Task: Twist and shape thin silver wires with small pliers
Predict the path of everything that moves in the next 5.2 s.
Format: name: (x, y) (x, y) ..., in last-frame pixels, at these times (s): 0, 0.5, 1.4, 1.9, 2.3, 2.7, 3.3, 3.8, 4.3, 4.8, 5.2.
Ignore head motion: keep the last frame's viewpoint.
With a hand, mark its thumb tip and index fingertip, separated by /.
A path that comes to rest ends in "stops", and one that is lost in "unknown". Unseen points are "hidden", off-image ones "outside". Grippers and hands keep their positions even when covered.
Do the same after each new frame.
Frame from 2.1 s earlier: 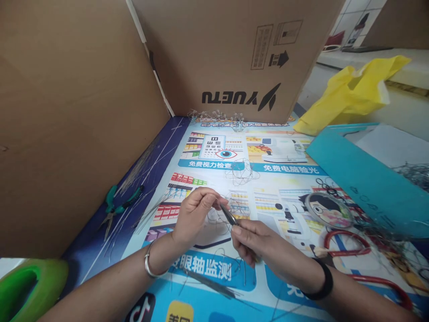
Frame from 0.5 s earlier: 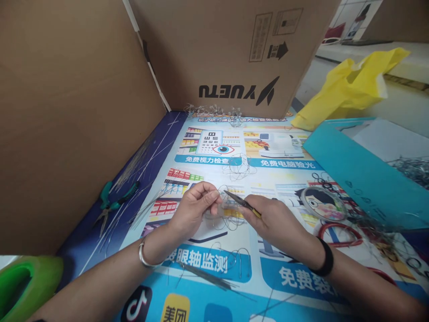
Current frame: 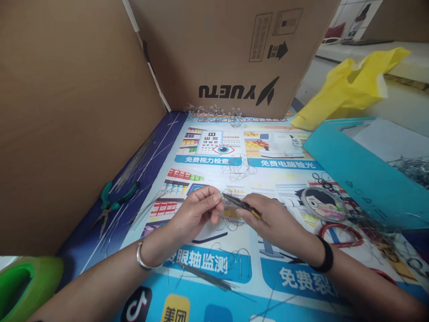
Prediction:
yellow-handled needle-nose pliers: (245, 206) (246, 205) (248, 196) (247, 199) (247, 199) (245, 201) (246, 201) (245, 204) (244, 202) (245, 202) (252, 199)
left hand: (221, 195)/(219, 203) (218, 190)/(221, 201) (216, 190)/(215, 199) (218, 191)/(221, 199) (217, 192)/(220, 199) (218, 193)/(221, 201) (218, 193)/(220, 201) (219, 195)/(220, 203) (223, 197)/(227, 195) (228, 199)/(229, 202) (222, 193)/(221, 199)
right hand: (238, 209)/(247, 216) (239, 208)/(249, 215) (245, 199)/(254, 201) (245, 202)/(253, 204) (246, 202)/(254, 204) (248, 202)/(254, 206) (246, 204)/(254, 206) (250, 204)/(254, 207) (245, 204)/(252, 206) (247, 204)/(251, 205) (252, 202)/(256, 202)

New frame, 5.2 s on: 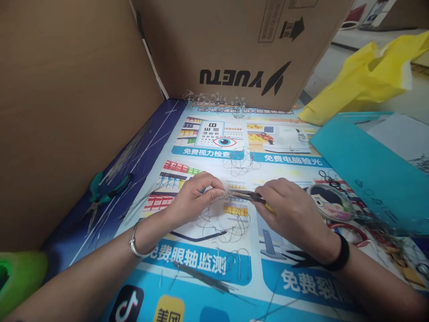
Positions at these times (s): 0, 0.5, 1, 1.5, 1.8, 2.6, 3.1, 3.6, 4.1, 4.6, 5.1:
yellow-handled needle-nose pliers: (255, 197) (246, 206) (245, 206) (249, 210) (255, 203) (244, 207) (246, 204) (263, 197) (247, 209) stops
thin silver wire piece: (226, 197) (225, 201) (225, 202) (225, 203) (225, 202) (225, 206) (225, 203) (225, 200) (224, 208) stops
right hand: (255, 199)/(259, 200) (254, 207)/(257, 212) (252, 207)/(255, 212) (255, 208)/(258, 213) (257, 202)/(262, 206) (247, 206)/(249, 208) (249, 205)/(252, 208) (263, 201)/(268, 204) (254, 210)/(257, 215) (252, 211)/(255, 216) (251, 214)/(255, 218)

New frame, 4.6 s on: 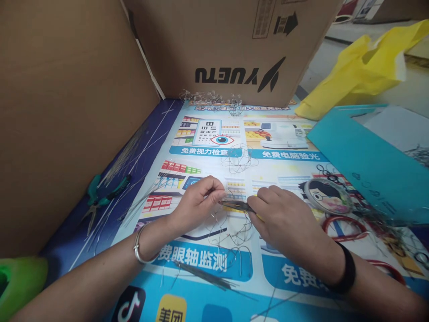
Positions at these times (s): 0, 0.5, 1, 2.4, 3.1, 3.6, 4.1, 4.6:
yellow-handled needle-nose pliers: (245, 207) (247, 209) (247, 209) (250, 215) (250, 218) (262, 202) (253, 209) (249, 214)
thin silver wire piece: (222, 206) (222, 207) (222, 209) (227, 223) (233, 227) (229, 215) (233, 218) (235, 226)
left hand: (224, 191)/(221, 197) (226, 193)/(222, 200) (226, 194)/(223, 202) (231, 206)/(229, 215) (236, 213)/(232, 220) (227, 202)/(227, 209) (232, 202)/(228, 212) (236, 211)/(233, 217)
right hand: (251, 207)/(254, 212) (250, 211)/(254, 215) (250, 212)/(254, 215) (252, 217)/(254, 216) (255, 219)/(258, 221) (268, 204)/(268, 208) (259, 209)/(263, 213) (253, 214)/(255, 216)

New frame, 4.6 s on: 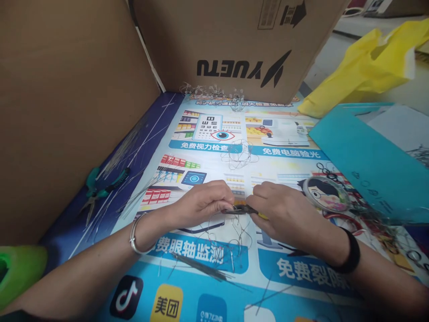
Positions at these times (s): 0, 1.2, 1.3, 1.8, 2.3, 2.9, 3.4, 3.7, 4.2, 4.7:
yellow-handled needle-nose pliers: (247, 209) (245, 207) (245, 206) (248, 200) (258, 190) (256, 190) (252, 191) (249, 191) stops
thin silver wire piece: (233, 220) (233, 220) (233, 220) (231, 212) (230, 198) (236, 202) (233, 204) stops
left hand: (234, 206)/(231, 212) (235, 201)/(229, 207) (234, 200)/(229, 207) (229, 193)/(224, 201) (221, 186)/(219, 191) (226, 192)/(230, 191) (223, 190)/(221, 195) (223, 189)/(221, 193) (223, 187)/(221, 192) (225, 189)/(223, 195)
right hand: (251, 209)/(253, 212) (254, 207)/(252, 208) (254, 208)/(252, 209) (256, 202)/(255, 203) (250, 197)/(251, 206) (246, 197)/(252, 204) (241, 197)/(245, 202) (240, 197)/(243, 204) (238, 198)/(239, 205) (237, 200)/(240, 207)

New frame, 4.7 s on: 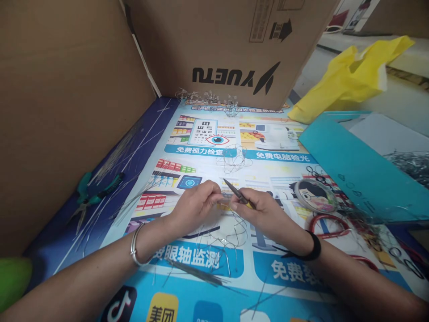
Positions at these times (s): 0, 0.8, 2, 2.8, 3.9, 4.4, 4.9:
yellow-handled needle-nose pliers: (241, 197) (242, 193) (239, 198) (243, 203) (241, 207) stops
thin silver wire piece: (226, 207) (227, 208) (224, 207) (220, 205) (224, 218) stops
left hand: (220, 193)/(218, 199) (222, 194)/(224, 200) (217, 194)/(221, 197) (214, 192)/(216, 192) (220, 203)/(224, 205) stops
right hand: (232, 203)/(235, 210) (231, 202)/(235, 209) (226, 205)/(230, 214) (242, 208)/(241, 206) stops

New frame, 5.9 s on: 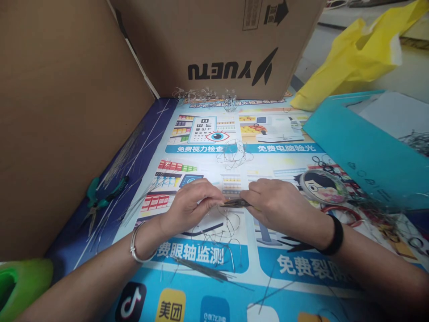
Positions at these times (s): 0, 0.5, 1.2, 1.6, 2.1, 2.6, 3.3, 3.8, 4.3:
yellow-handled needle-nose pliers: (242, 203) (241, 203) (248, 193) (249, 191) stops
thin silver wire piece: (225, 213) (224, 212) (215, 196) (216, 192) (220, 192) (220, 192) (220, 191) (219, 189) (217, 188)
left hand: (221, 200)/(225, 202) (220, 199)/(224, 200) (204, 180)/(212, 178) (206, 178)/(208, 176) (216, 187)/(219, 185) (215, 186)/(216, 190) (214, 186)/(218, 189) (208, 180)/(212, 182) (207, 181)/(208, 179)
right hand: (249, 201)/(249, 203) (250, 200)/(249, 204) (253, 195)/(251, 197) (251, 192)/(248, 192) (249, 191)/(247, 193) (248, 191)/(248, 193) (250, 189)/(249, 190) (249, 191)/(249, 193) (247, 191)/(248, 194)

